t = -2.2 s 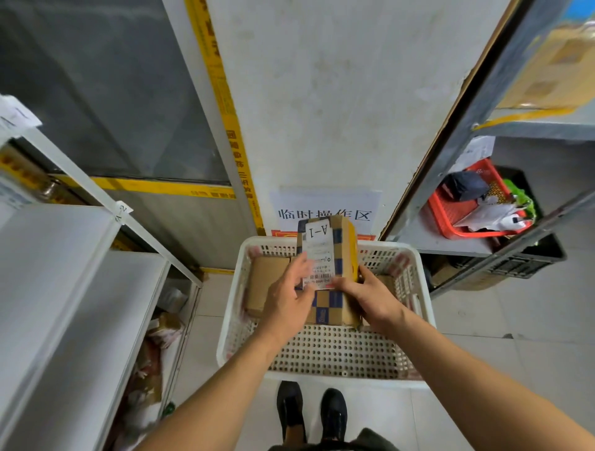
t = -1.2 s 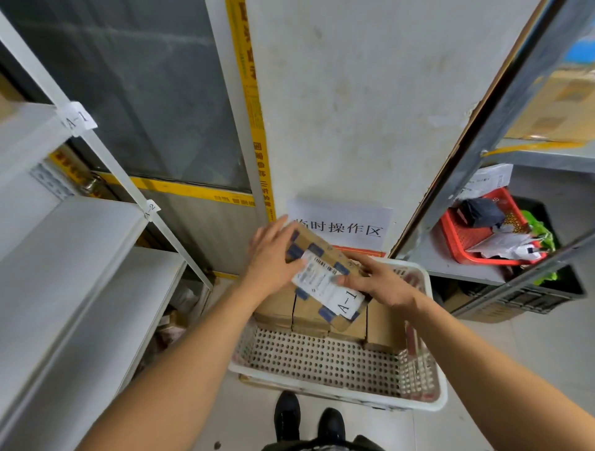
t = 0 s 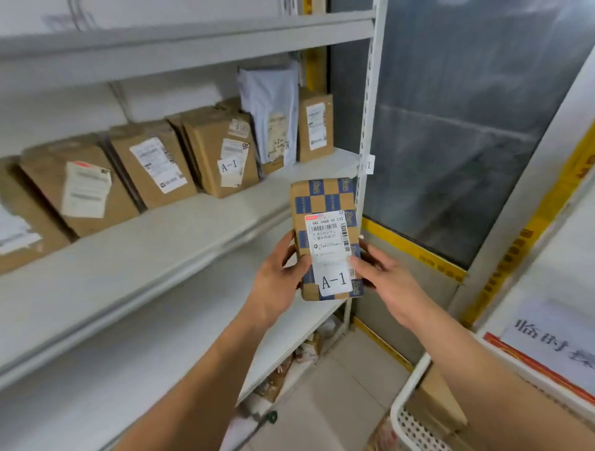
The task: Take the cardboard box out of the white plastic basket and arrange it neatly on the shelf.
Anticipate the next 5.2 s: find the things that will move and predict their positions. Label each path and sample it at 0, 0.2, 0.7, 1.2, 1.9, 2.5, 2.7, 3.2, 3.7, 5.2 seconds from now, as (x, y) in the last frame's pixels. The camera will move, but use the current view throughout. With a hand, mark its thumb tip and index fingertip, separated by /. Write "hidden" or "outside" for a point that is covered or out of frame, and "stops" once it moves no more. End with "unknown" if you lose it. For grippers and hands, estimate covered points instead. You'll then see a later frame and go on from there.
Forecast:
blue checkered cardboard box: (326, 239) (272, 213) (179, 179) (167, 170) (166, 167) stops
brown box labeled A-2: (545, 434) (545, 434) (545, 434) (545, 434) (545, 434) (545, 434) (545, 434) (545, 434) (545, 434) (562, 407)
left hand: (310, 253)/(305, 226) (252, 234)/(244, 203) (168, 206)/(147, 176) (159, 199)/(150, 174) (161, 196)/(145, 169) (165, 212)/(149, 205) (186, 217)/(176, 206) (313, 285)/(311, 271) (480, 380)/(471, 360) (539, 416)/(527, 389)
right hand: (350, 258)/(352, 238) (300, 233)/(300, 211) (212, 198)/(209, 175) (193, 188)/(196, 170) (195, 184)/(194, 170) (214, 193)/(213, 183) (237, 203)/(233, 193) (365, 291)/(364, 277) (548, 436)/(547, 422) (552, 422)/(579, 434)

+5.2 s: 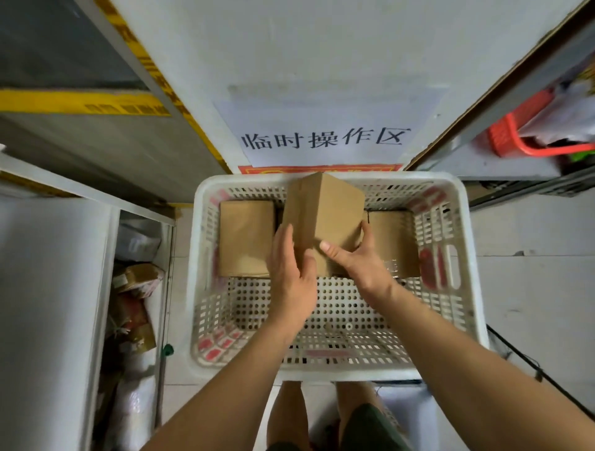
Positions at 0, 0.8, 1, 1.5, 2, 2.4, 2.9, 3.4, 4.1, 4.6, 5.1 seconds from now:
brown box labeled A-2: (324, 221) (290, 261) (267, 264) (73, 326) hidden hidden hidden hidden hidden hidden hidden
left hand: (307, 251)/(291, 224) (261, 265)/(272, 244) (231, 261)/(228, 230) (51, 333)/(18, 273) unknown
right hand: (318, 249)/(350, 222) (361, 265)/(334, 246) (345, 266)/(326, 245) (192, 302)/(182, 241) outside unknown

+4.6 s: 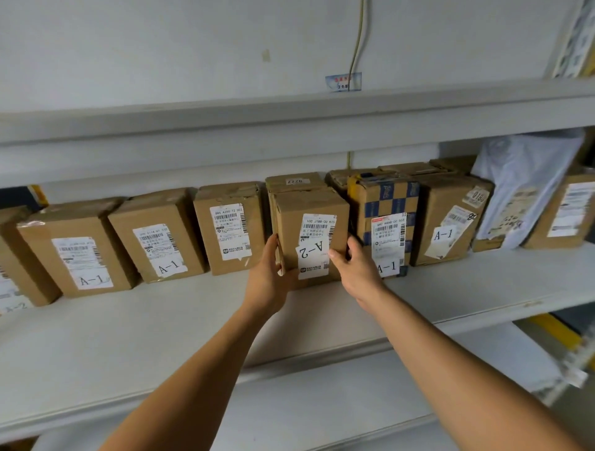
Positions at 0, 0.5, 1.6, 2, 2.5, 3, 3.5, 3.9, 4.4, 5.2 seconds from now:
left hand: (298, 271)/(280, 233) (307, 277)/(283, 254) outside outside outside outside outside outside outside outside
right hand: (330, 248)/(337, 236) (331, 263)/(348, 243) outside outside outside outside outside unknown

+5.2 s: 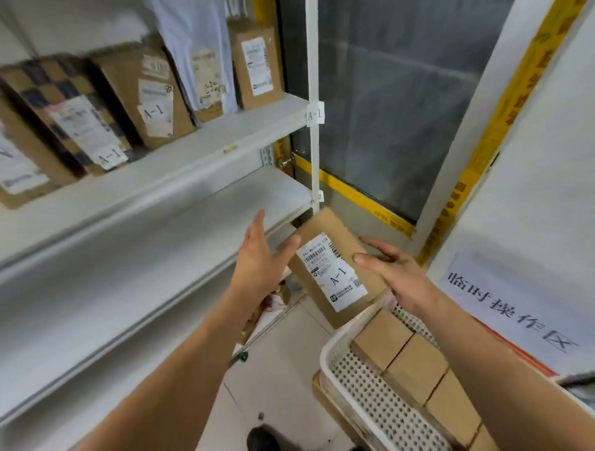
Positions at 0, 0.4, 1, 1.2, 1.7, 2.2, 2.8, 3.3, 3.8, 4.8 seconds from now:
brown box labeled A-1: (336, 267) (227, 238) (63, 222) outside outside outside outside outside outside hidden
left hand: (301, 234)/(264, 208) (202, 261)/(197, 240) (8, 259)/outside outside outside outside outside outside (135, 232)/(140, 222) (418, 358)/(415, 342)
right hand: (356, 261)/(359, 239) (242, 244)/(252, 226) (68, 239)/(74, 202) (3, 228)/outside outside outside outside outside (185, 237)/(189, 221) (445, 389)/(455, 388)

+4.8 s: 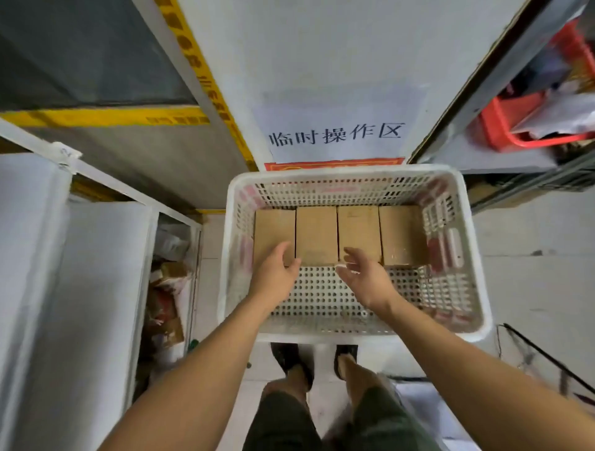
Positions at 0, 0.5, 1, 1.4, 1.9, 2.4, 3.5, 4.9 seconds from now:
brown box with torn edge: (317, 235) (317, 235) (321, 236) (321, 247) (309, 231) (315, 213) (155, 214) hidden
left hand: (299, 254)/(290, 238) (313, 221)/(313, 202) (312, 224)/(316, 202) (314, 232)/(320, 218) (293, 218)/(291, 214) (278, 205)/(273, 202) (103, 203)/(36, 85) unknown
right hand: (335, 262)/(345, 247) (323, 258)/(323, 253) (317, 268)/(317, 260) (334, 266)/(321, 272) (345, 247)/(330, 251) (357, 211)/(353, 198) (208, 191)/(191, 57) unknown

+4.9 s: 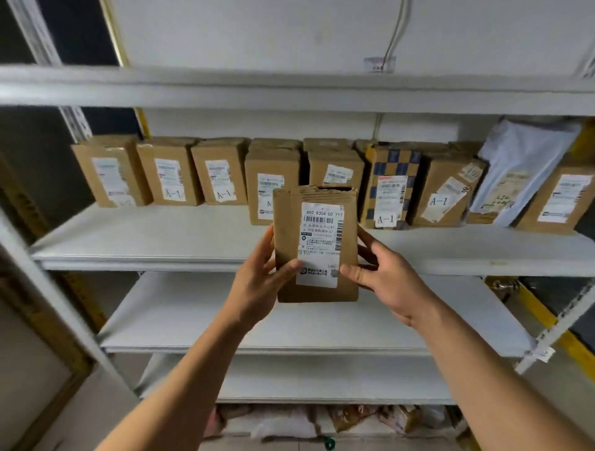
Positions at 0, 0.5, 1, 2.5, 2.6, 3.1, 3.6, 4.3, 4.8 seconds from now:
brown box with torn edge: (316, 245) (230, 208) (217, 203) (227, 197) (227, 197) (227, 197) hidden hidden hidden
left hand: (296, 262)/(284, 223) (208, 219)/(191, 185) (188, 206)/(173, 177) (192, 213)/(188, 204) (205, 215)/(202, 206) (400, 320)/(400, 303) outside outside outside
right hand: (341, 266)/(351, 223) (253, 220)/(254, 191) (224, 214)/(239, 195) (244, 224)/(251, 210) (265, 231)/(269, 217) (463, 366)/(470, 349) outside outside outside

